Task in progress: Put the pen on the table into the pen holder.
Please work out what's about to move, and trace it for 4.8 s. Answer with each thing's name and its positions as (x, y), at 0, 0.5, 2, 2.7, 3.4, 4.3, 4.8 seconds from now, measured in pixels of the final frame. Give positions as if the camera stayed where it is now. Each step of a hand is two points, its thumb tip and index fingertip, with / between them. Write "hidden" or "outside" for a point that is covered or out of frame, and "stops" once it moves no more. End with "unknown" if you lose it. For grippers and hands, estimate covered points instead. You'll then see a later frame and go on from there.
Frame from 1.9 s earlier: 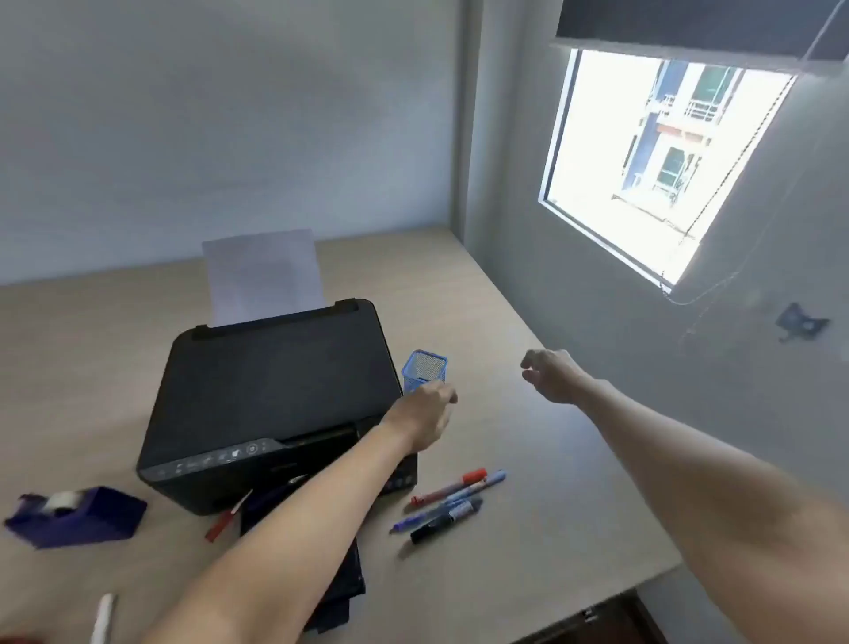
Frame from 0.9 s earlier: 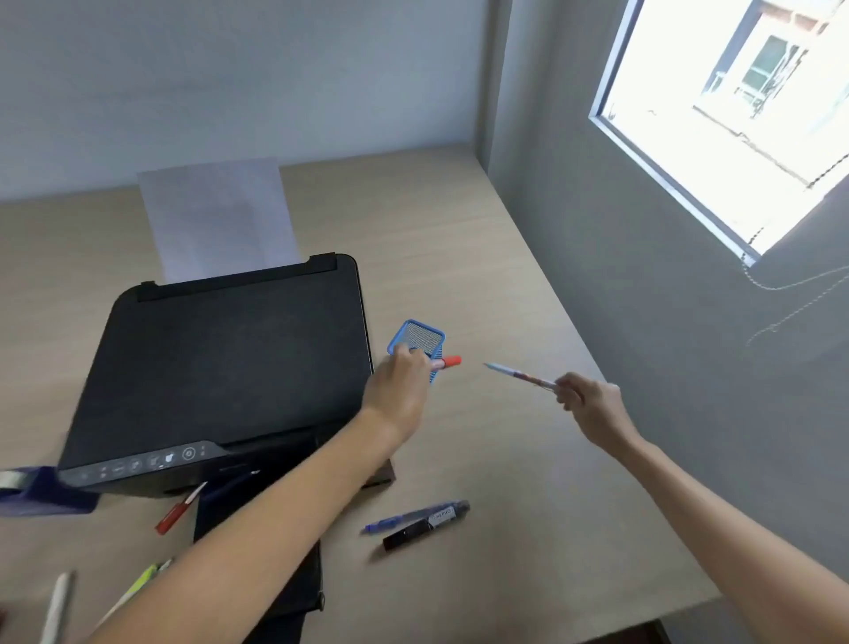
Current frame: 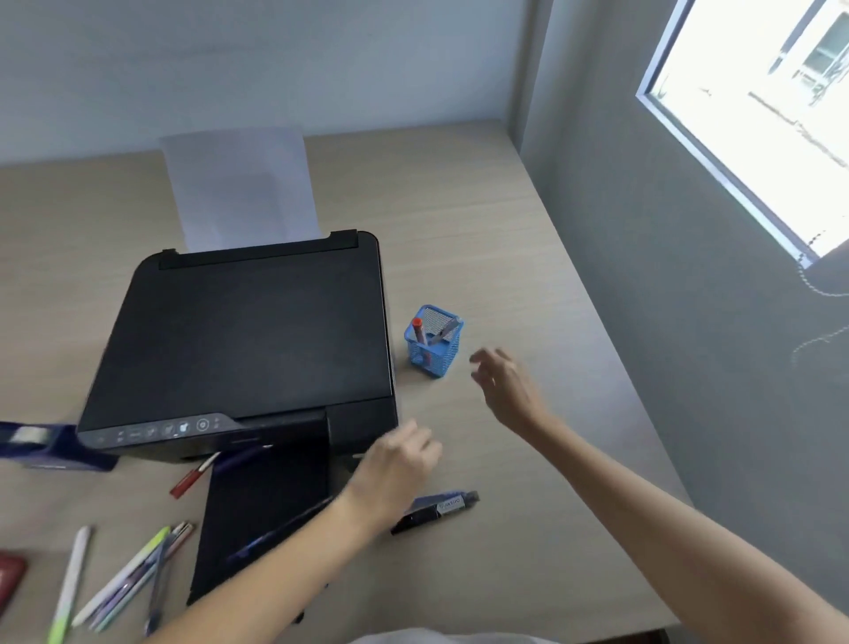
black marker: (435, 511) (434, 520) (406, 346) hidden hidden hidden hidden
slim dark blue pen: (279, 531) (279, 531) hidden (281, 536) (227, 486) (391, 364) (472, 306)
blue and white correction pen: (243, 457) (243, 457) (243, 457) (247, 466) (74, 569) (180, 400) (418, 310)
red and white pen: (194, 475) (194, 475) (194, 475) (194, 475) (205, 470) (360, 371) (455, 316)
left hand: (411, 460)/(427, 461) (391, 535)/(396, 516) (316, 456)/(337, 436) (235, 481)/(232, 461) (43, 589)/(49, 583) (127, 405)/(139, 399) (409, 297)/(408, 295)
right hand: (478, 373)/(473, 364) (460, 498)/(459, 486) (459, 394)/(452, 387) (287, 529)/(285, 509) (227, 487)/(202, 461) (322, 363)/(320, 387) (447, 309)/(449, 321)

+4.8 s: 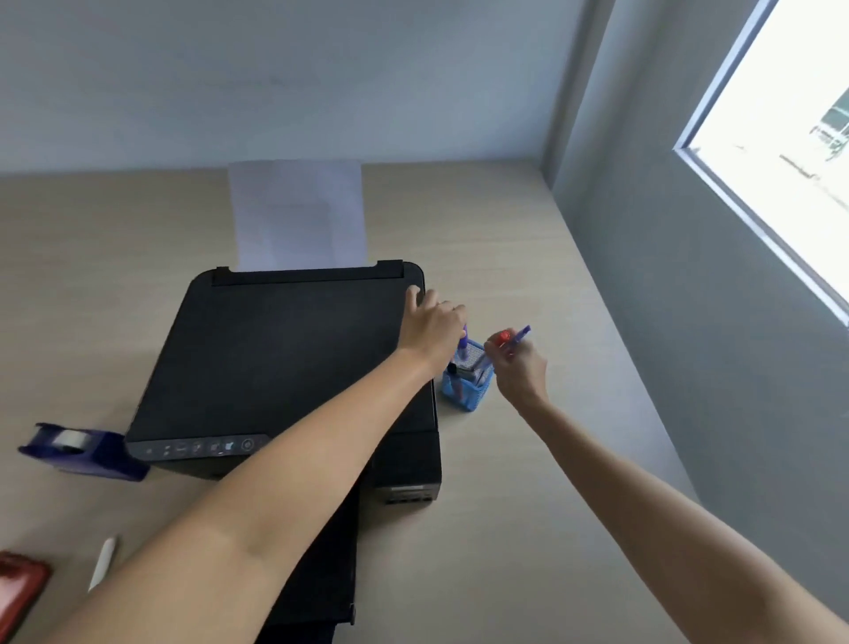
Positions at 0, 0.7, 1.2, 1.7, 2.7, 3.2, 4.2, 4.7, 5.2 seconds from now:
slim dark blue pen: (511, 341) (521, 347) (529, 351) (529, 351) (529, 351) (529, 351) hidden hidden hidden
red and white pen: (494, 351) (505, 352) (512, 354) (512, 354) (512, 354) (512, 354) hidden hidden hidden
white highlighter with green cap: (102, 564) (102, 564) (102, 564) (118, 561) (107, 562) (233, 532) (462, 308) (475, 376) (474, 389)
white highlighter with yellow cap: (149, 588) (149, 588) (149, 588) (149, 588) (100, 550) (231, 526) (468, 290) (479, 358) hidden
bunch of colored pens: (178, 588) (178, 588) (178, 588) (171, 602) (168, 589) (349, 472) (506, 368) (506, 374) (501, 372)
left hand: (457, 330)/(454, 328) (396, 346)/(400, 326) (72, 574)/(66, 596) (100, 574)/(116, 556) (110, 565)/(106, 578) (222, 543)/(214, 541) (478, 296)/(480, 310) (492, 320)/(487, 343) (477, 346)/(475, 359)
right hand: (492, 345)/(492, 356) (471, 328)/(478, 308) (152, 554)/(155, 557) (175, 605)/(163, 598) (158, 608)/(155, 596) (318, 464)/(314, 491) (497, 366)/(500, 378) (504, 364)/(504, 372) (513, 369)/(508, 369)

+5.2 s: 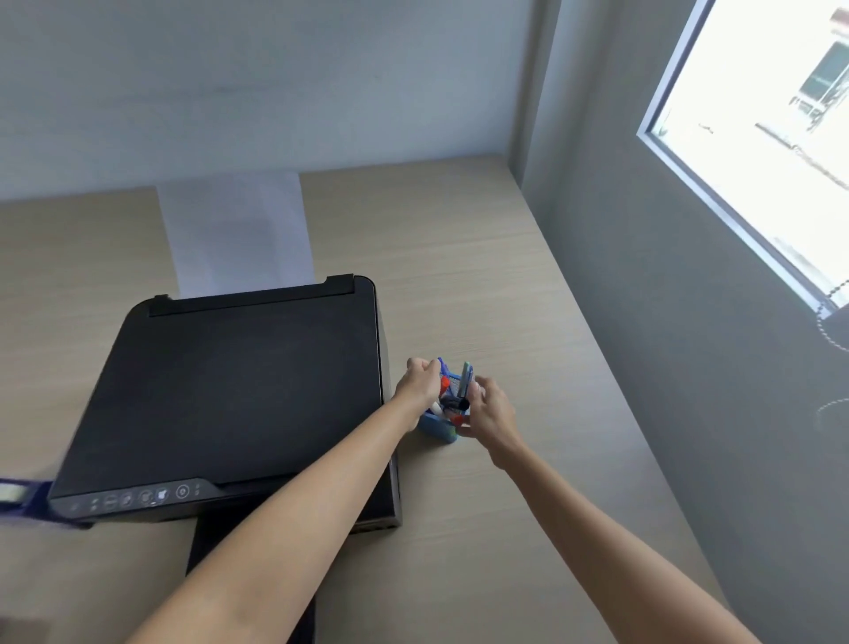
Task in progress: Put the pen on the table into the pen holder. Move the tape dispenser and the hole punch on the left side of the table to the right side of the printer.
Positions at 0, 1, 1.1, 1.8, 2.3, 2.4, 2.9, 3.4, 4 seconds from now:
blue tape dispenser: (29, 502) (29, 502) (29, 502) outside (71, 323) (213, 294) (538, 360) (512, 389) (507, 394)
red hole punch: outside outside outside outside (71, 573) (178, 559) (472, 506) (458, 458) (466, 452)
left hand: (433, 361)/(434, 373) outside outside outside outside/(28, 590) (112, 636)/(157, 570) (474, 524)/(478, 481) (444, 479)/(442, 437) (473, 499)/(460, 432)
right hand: (472, 382)/(470, 382) outside outside outside (81, 333)/(136, 326) (230, 303)/(276, 297) (542, 365)/(565, 369) (512, 399)/(533, 399) (501, 396)/(534, 397)

